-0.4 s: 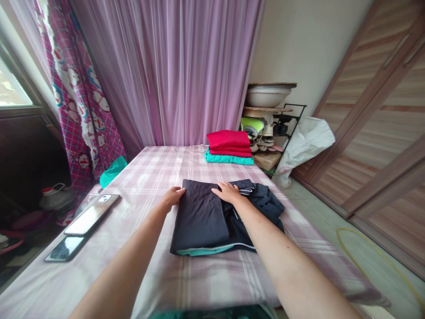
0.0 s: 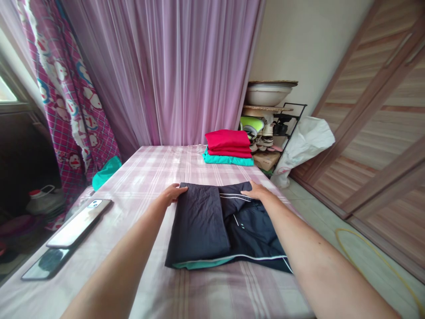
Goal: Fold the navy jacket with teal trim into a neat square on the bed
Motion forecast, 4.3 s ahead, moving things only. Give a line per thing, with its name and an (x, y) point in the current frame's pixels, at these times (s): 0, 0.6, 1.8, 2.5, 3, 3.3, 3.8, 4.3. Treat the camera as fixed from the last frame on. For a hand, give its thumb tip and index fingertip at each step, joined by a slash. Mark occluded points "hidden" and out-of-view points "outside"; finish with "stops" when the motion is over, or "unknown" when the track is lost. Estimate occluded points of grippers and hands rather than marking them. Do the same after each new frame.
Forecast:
navy jacket with teal trim: (224, 225) (199, 205) (205, 211) (201, 210) (203, 212) (201, 213) (201, 204) (199, 206)
left hand: (189, 188)/(183, 187) (164, 199)/(158, 204) (187, 205)/(183, 196) (200, 208)/(198, 196) (189, 204)/(185, 202) (184, 205)/(178, 200) (182, 197)/(183, 188) (196, 214)/(194, 200)

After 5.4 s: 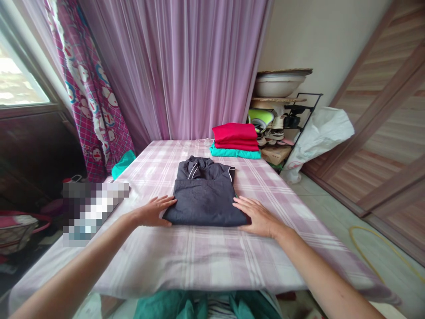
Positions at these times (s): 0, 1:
left hand: (170, 225)/(177, 202) (179, 165)/(174, 168)
right hand: (240, 228)/(231, 205) (226, 169)/(232, 165)

